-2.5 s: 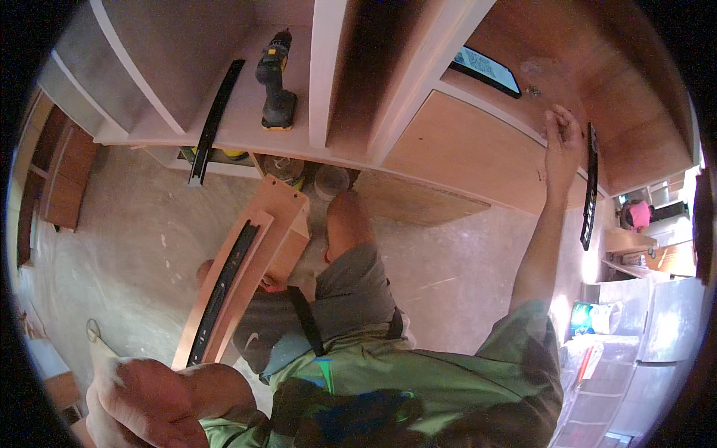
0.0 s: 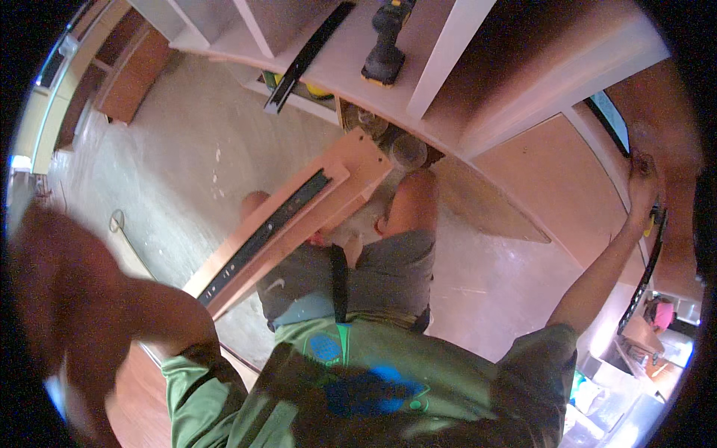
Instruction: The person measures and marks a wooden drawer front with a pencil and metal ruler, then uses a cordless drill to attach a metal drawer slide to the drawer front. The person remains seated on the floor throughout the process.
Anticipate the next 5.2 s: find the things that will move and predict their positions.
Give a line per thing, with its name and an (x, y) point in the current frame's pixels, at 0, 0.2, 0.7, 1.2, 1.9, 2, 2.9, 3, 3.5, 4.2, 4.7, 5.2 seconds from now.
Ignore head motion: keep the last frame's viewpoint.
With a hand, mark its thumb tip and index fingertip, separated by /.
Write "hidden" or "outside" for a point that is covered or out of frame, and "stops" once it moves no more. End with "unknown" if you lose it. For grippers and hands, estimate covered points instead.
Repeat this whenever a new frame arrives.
gray and yellow cordless drill: (388, 31) (388, 31) (399, 27) (219, 92) (188, 327) (192, 321) (208, 313) (205, 307) (186, 303) (190, 300) (193, 294) (205, 273)
wooden drawer: (294, 222) (294, 222) (294, 222) (294, 222) (294, 222) (294, 222) (294, 222) (294, 222) (280, 239) (274, 236) (274, 235) (272, 229)
black metal drawer slide: (262, 233) (262, 233) (262, 233) (262, 233) (262, 233) (262, 233) (262, 233) (262, 233) (276, 229) (271, 243) (269, 243) (282, 233)
small silver screw: hidden hidden hidden hidden (300, 245) (306, 245) (301, 246) (301, 241) (289, 242) (274, 244) (276, 241) (285, 225)
right hand: (641, 158)/(643, 159) (649, 168)/(652, 173) (649, 169)/(656, 170) (638, 192)/(642, 191) (304, 249)/(300, 225) (310, 249)/(305, 224) (310, 248)/(299, 220) (308, 247)/(298, 214) (328, 205)/(309, 173) (341, 209)/(325, 184) (336, 216)/(322, 189) (337, 215)/(325, 189)

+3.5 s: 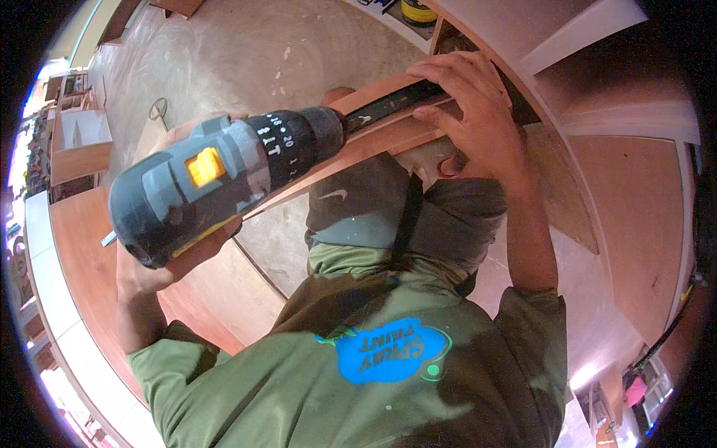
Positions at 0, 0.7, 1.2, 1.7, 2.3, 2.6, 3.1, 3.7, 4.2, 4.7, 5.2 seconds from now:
gray and yellow cordless drill: (216, 179) (220, 188) (226, 179) (252, 151) (283, 126) (293, 118) (311, 107) (299, 120) (300, 121) (316, 116) (301, 126)
wooden drawer: (353, 137) (341, 130) (342, 127) (343, 119) (372, 113) (372, 111) (376, 108) (379, 108) (379, 107) (384, 103) (379, 107)
black metal drawer slide: (356, 120) (341, 141) (341, 139) (360, 132) (379, 126) stops
small silver screw: (375, 138) (351, 137) (354, 134) (374, 117) (383, 120) (386, 119) (391, 115) (389, 119) (392, 118) (399, 115) (395, 120)
left hand: (204, 249)/(212, 131) (229, 205)/(207, 152) (238, 213)/(214, 142) (262, 190)/(244, 119) (265, 176)/(271, 97) (267, 167)/(277, 88) (279, 159)/(295, 81) (270, 164)/(287, 85) (296, 146)/(283, 87) (299, 153)/(304, 82) (293, 148)/(293, 87)
right hand: (425, 111)/(417, 66) (434, 123)/(423, 89) (429, 128)/(420, 93) (430, 128)/(424, 93) (427, 128)/(422, 98) (430, 124)/(421, 95) (429, 125)/(421, 95) (428, 125)/(420, 96) (431, 123)/(423, 96) (435, 125)/(429, 96) (431, 134)/(428, 96)

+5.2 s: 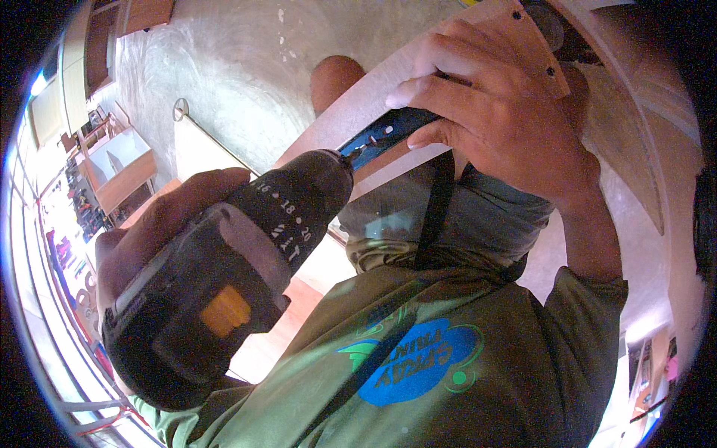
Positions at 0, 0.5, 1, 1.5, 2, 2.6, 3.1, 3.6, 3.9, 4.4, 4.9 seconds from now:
gray and yellow cordless drill: (222, 278) (228, 286) (233, 283) (237, 281) (240, 219) (302, 349) (467, 271) (480, 259) stops
wooden drawer: (342, 128) (341, 129) (341, 130) (343, 130) (384, 150) (345, 160) (347, 159) (358, 161) (340, 170) (332, 186) (325, 190)
black metal drawer slide: (361, 146) (361, 148) (360, 150) (364, 148) (387, 127) (331, 166) (333, 162) (346, 171) (332, 191) (333, 198) (327, 197)
small silver screw: (363, 148) (363, 149) (364, 147) (365, 148) (383, 130) (398, 116) (409, 108) (426, 120) (407, 145) (403, 154) (388, 159)
left hand: (240, 267)/(216, 178) (233, 261)/(229, 185) (283, 271)/(233, 183) (244, 252)/(235, 185) (249, 268)/(239, 182) (306, 354)/(288, 326) (469, 288)/(505, 274) (409, 299)/(431, 279) (269, 241)/(241, 224) (271, 249)/(252, 235) (272, 244)/(256, 231)
right hand: (429, 141)/(407, 93) (427, 144)/(404, 97) (430, 150)/(406, 103) (425, 129)/(410, 98) (439, 131)/(416, 87) (488, 103)/(455, 49) (493, 91)/(467, 48) (503, 110)/(488, 64) (506, 122)/(490, 82) (533, 116)/(521, 76) (537, 106)/(527, 66)

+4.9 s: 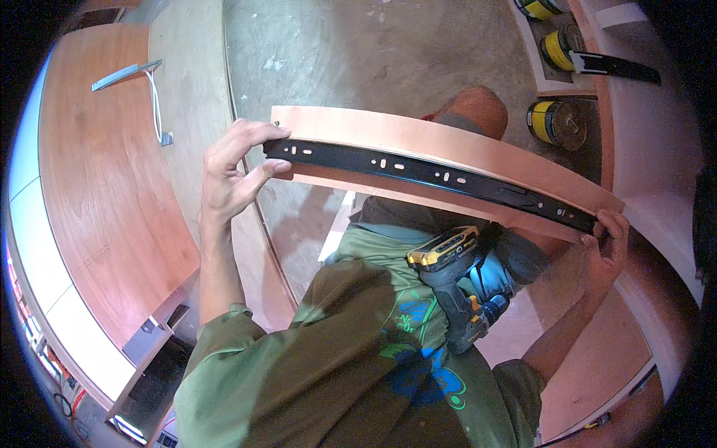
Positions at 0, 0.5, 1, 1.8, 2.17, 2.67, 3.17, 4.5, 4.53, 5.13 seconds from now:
wooden drawer: (439, 168) (442, 168) (441, 168) (438, 173) (436, 174) (438, 159) (446, 145) (460, 159) (461, 159) (465, 176)
black metal drawer slide: (435, 175) (436, 174) (435, 173) (430, 185) (432, 186) (429, 162) (438, 146) (466, 161) (466, 161) (460, 182)
small silver screw: (560, 212) (560, 210) (560, 210) (561, 215) (563, 212) (565, 204) (567, 197) (565, 198) (565, 198) (557, 207)
left hand: (285, 165)/(281, 133) (288, 164)/(282, 134) (287, 162)/(280, 134) (297, 171)/(285, 139) (300, 174)/(286, 139) (296, 157)/(284, 124) (296, 146)/(288, 119) (273, 143)/(262, 113) (274, 143)/(262, 113) (281, 164)/(264, 131)
right hand: (582, 232)/(599, 215) (586, 232)/(600, 216) (583, 234)/(599, 214) (583, 242)/(600, 225) (584, 243)/(600, 226) (597, 230)/(609, 214) (600, 215)/(611, 198) (588, 216)/(606, 197) (589, 215)/(606, 196) (574, 234)/(598, 210)

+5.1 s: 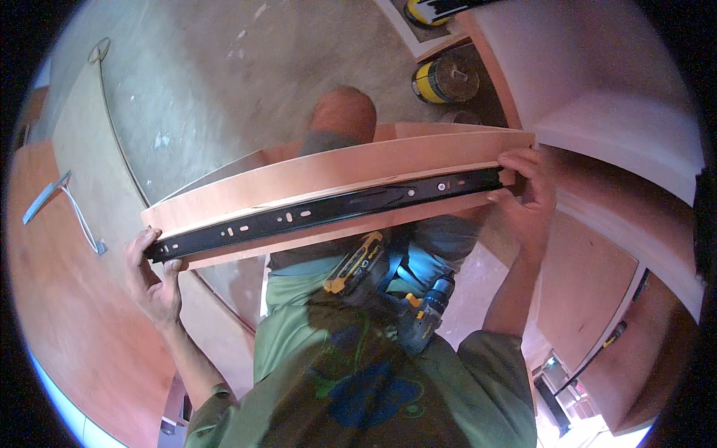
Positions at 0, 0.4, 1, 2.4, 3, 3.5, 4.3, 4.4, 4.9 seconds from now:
wooden drawer: (336, 196) (329, 195) (332, 180) (345, 132) stops
black metal drawer slide: (323, 211) (314, 210) (313, 197) (323, 144) stops
left hand: (177, 255)/(152, 233) (184, 251)/(158, 231) (182, 252)/(162, 227) (152, 225)/(144, 196) (166, 240)/(138, 183) (372, 324)/(397, 277) (410, 306)/(426, 280) stops
right hand: (485, 195)/(501, 161) (493, 189)/(506, 159) (496, 181)/(510, 149) (608, 280)/(620, 272) (631, 294)/(634, 295) (633, 295)/(636, 295) (632, 308)/(636, 306) (633, 307)/(637, 304) (626, 307)/(635, 297)

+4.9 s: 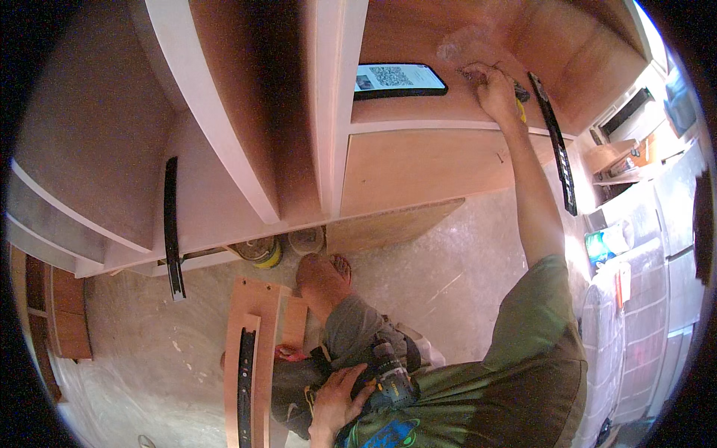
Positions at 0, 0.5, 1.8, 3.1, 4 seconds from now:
gray and yellow cordless drill: (380, 388) (380, 387) (387, 381) (322, 439) outside
left hand: (373, 387)/(362, 365) (374, 387)/(362, 363) (380, 387)/(372, 365) (346, 447)/(285, 415) outside
right hand: (481, 81)/(468, 66) (482, 82)/(467, 67) (462, 63)/(458, 55) (342, 332)/(337, 328) (283, 399)/(284, 399)

